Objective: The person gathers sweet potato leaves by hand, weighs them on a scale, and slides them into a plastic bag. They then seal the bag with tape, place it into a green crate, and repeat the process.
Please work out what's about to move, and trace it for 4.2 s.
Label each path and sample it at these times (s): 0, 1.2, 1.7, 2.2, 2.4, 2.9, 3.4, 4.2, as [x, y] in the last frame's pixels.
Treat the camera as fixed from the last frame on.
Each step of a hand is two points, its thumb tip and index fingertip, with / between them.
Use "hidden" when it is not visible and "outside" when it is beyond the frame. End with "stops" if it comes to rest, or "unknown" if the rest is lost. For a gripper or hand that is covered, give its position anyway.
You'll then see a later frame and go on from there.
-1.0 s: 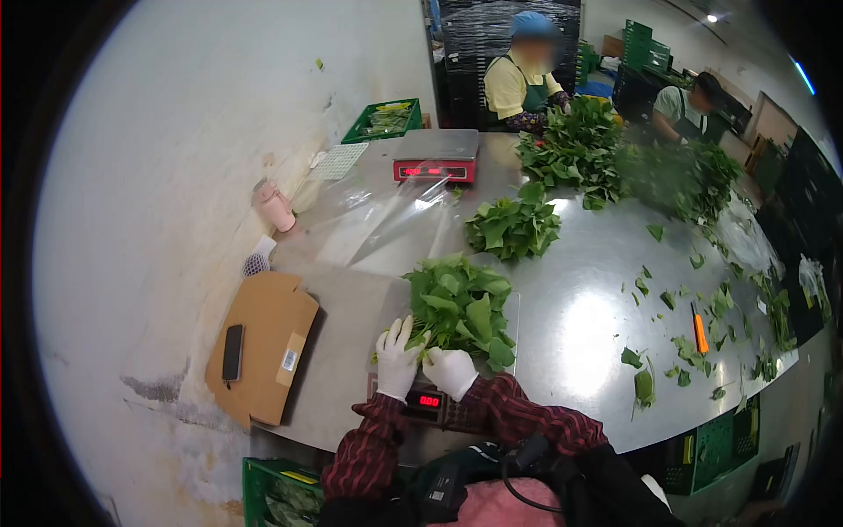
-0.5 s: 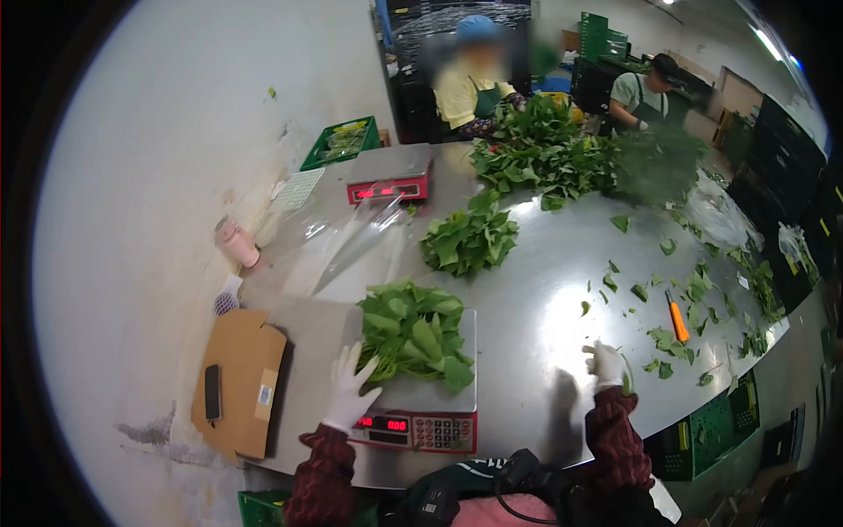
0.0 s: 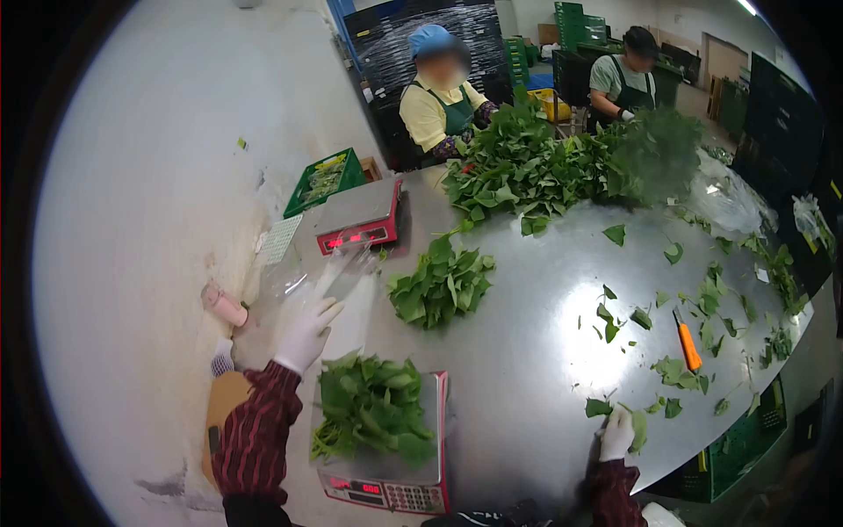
bunch of sweet potato leaves: [441, 283] [463, 236] [301, 290] [371, 405] stops
left hand: [326, 328]/[341, 307] [446, 285]/[440, 286] [317, 373]/[326, 359] [318, 435]/[314, 422] [322, 441]/[316, 420] [306, 461]/[287, 421] [314, 431]/[315, 410] [280, 407]/[275, 388]
right hand: [616, 411]/[614, 410] [610, 409]/[609, 417] [609, 407]/[609, 414] [573, 424]/[575, 430] [553, 432]/[556, 438] [538, 457]/[543, 463] [498, 465]/[504, 471] [554, 484]/[557, 486]

